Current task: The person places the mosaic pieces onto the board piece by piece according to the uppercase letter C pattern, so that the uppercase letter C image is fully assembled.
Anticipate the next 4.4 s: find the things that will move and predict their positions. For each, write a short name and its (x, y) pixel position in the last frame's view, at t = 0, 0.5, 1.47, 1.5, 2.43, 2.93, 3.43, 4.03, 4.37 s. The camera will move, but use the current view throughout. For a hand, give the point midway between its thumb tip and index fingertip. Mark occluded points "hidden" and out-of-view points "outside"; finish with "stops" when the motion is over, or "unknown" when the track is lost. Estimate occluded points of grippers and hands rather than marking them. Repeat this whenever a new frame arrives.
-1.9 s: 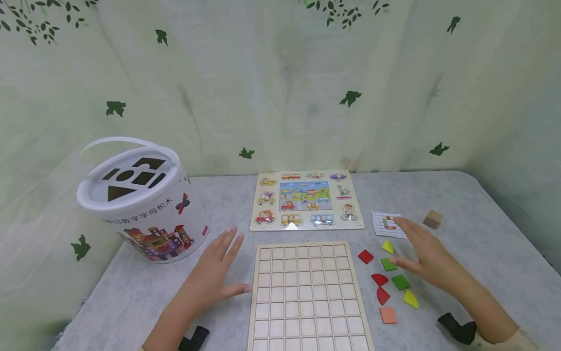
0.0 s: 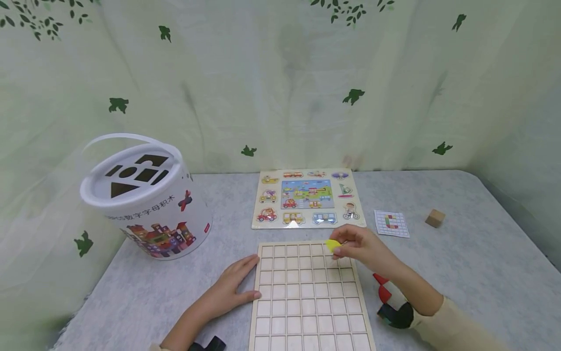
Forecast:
yellow quarter-circle tile: (333, 245) (295, 256) (293, 264) stops
red square tile: (367, 255) (367, 255) (367, 255) (367, 255) (367, 255) (369, 255) (361, 248) (308, 244) (306, 258)
right hand: (324, 244) (286, 254) (284, 263) (285, 262) (344, 251) (358, 256) (350, 250) (299, 246) (297, 259)

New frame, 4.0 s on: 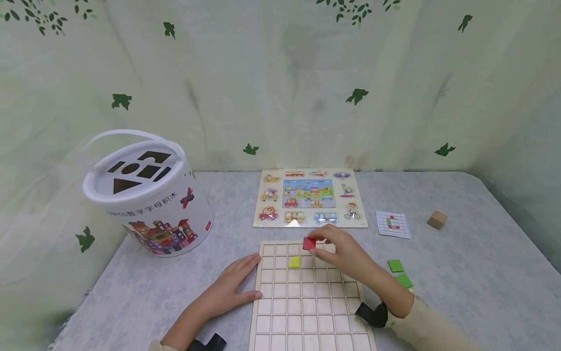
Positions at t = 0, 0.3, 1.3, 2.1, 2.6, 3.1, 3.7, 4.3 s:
red square tile: (309, 244) (307, 258) stops
yellow quarter-circle tile: (413, 298) (413, 298) (413, 298) (413, 298) (413, 298) (413, 299) (407, 284) (337, 254)
right hand: (301, 245) (298, 258) (300, 261) (370, 259) (382, 279) (399, 298) (393, 286) (327, 255)

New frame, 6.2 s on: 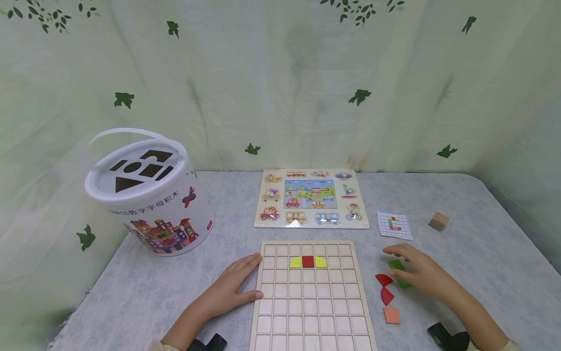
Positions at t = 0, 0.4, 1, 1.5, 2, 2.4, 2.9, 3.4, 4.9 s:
green square tile: (396, 265) (396, 266) (395, 264) (364, 251) (303, 256) (298, 273) (296, 276) stops
right hand: (376, 261) (383, 265) (384, 265) (355, 254) (296, 258) (289, 273) (287, 276) (286, 276) (383, 285)

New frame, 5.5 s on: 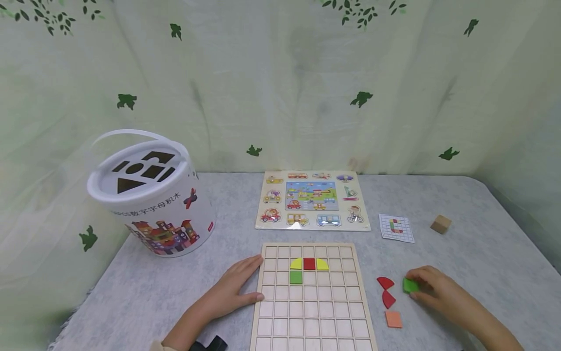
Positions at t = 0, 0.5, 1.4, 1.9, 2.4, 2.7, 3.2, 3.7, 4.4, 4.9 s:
green square tile: (410, 285) (371, 268) (296, 291) stops
red quarter-circle tile: (388, 299) (388, 299) (388, 299) (388, 299) (388, 299) (388, 299) (388, 299) (387, 296) (349, 295) (303, 317)
right hand: (398, 288) (360, 271) (284, 293) (285, 294) (293, 289) (330, 280) (371, 293) (376, 300) (340, 297) (293, 319)

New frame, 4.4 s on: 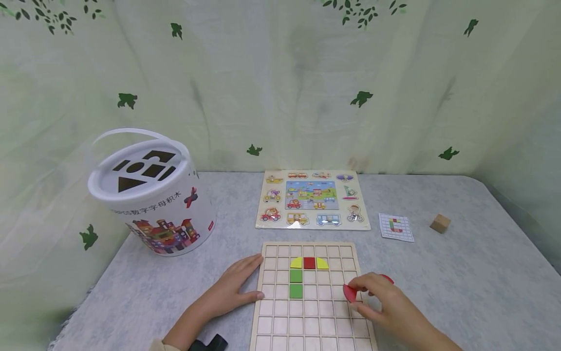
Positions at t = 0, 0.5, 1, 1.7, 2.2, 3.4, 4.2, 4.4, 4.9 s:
red quarter-circle tile: (349, 293) (303, 315) (297, 308) stops
orange square tile: (394, 317) (394, 317) (394, 317) (394, 317) hidden (378, 305) (316, 307) (313, 306) (310, 306)
right hand: (340, 296) (293, 317) (285, 310) (289, 310) (338, 302) (362, 307) (304, 309) (301, 308) (305, 306)

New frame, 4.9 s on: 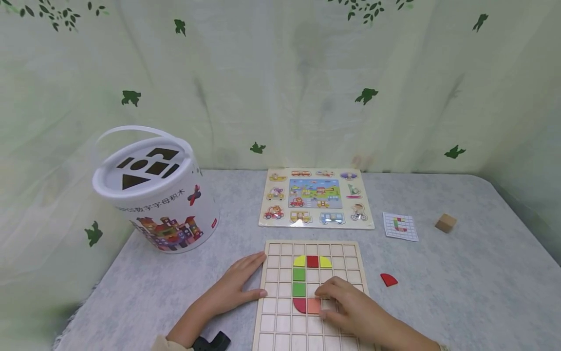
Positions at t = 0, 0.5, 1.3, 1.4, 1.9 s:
right hand: (308, 305) (360, 279) (374, 288) (374, 289) (362, 287)

